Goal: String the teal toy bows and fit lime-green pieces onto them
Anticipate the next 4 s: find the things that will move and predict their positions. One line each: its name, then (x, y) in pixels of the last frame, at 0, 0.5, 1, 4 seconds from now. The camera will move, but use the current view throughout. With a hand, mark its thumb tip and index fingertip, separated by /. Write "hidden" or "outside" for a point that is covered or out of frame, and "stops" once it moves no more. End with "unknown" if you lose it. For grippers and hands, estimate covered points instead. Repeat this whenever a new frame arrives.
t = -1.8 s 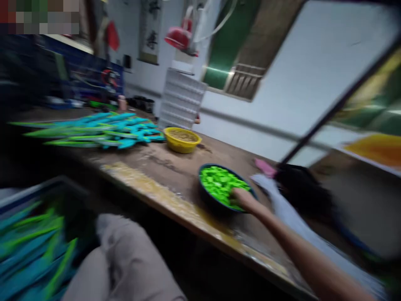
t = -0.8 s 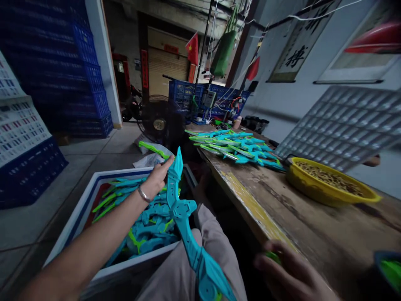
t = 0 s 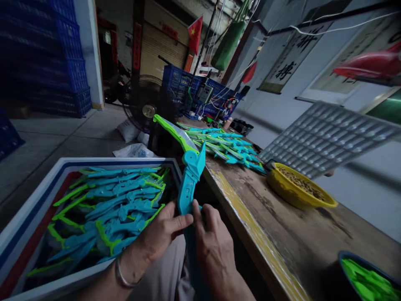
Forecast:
teal toy bow with lime-green tips: (189, 222) (193, 224) (189, 219) (197, 222)
left hand: (194, 216)/(195, 202) (200, 226)/(198, 204) (197, 226)/(195, 203) (193, 200)/(209, 248)
right hand: (201, 222)/(192, 199) (208, 229)/(197, 203) (208, 229)/(201, 211) (351, 258)/(351, 268)

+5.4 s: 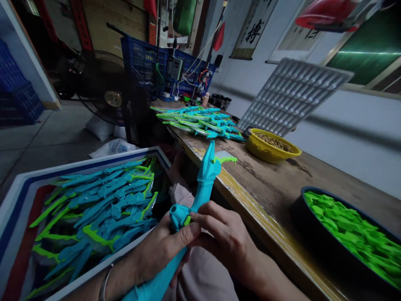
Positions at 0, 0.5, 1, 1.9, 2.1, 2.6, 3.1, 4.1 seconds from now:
teal toy bow with lime-green tips: (180, 220) (203, 246) (206, 271) (205, 297) (202, 300) outside outside hidden
small lime-green plastic piece: (187, 221) (213, 257) hidden hidden hidden hidden hidden outside
right hand: (191, 239)/(190, 224) (224, 256)/(212, 238) (232, 287)/(212, 264) outside/(214, 295) outside outside outside outside

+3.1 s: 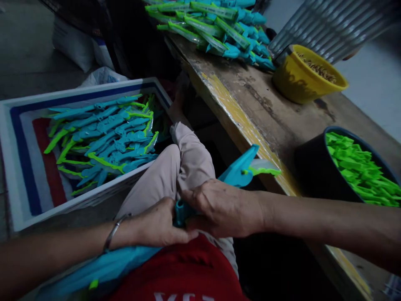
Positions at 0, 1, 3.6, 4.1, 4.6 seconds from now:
teal toy bow with lime-green tips: (182, 213) hidden (180, 209) (184, 210) (179, 205)
small lime-green plastic piece: hidden (166, 208) (179, 210) hidden hidden
right hand: (195, 225)/(189, 209) (174, 219)/(166, 205) (385, 291)/outside unknown

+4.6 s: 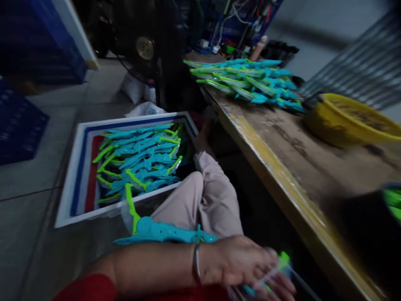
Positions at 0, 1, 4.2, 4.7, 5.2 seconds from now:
teal toy bow with lime-green tips: (200, 240) (210, 253) (148, 218) (107, 189) (93, 194)
white bow string: (300, 279) outside (128, 179) (97, 183) (97, 190)
left hand: (278, 260)/(282, 280) (279, 272)/(289, 272) (116, 167)/(123, 178) (96, 169)/(93, 170) (100, 171)/(94, 175)
right hand: (206, 257)/(210, 259) outside unknown

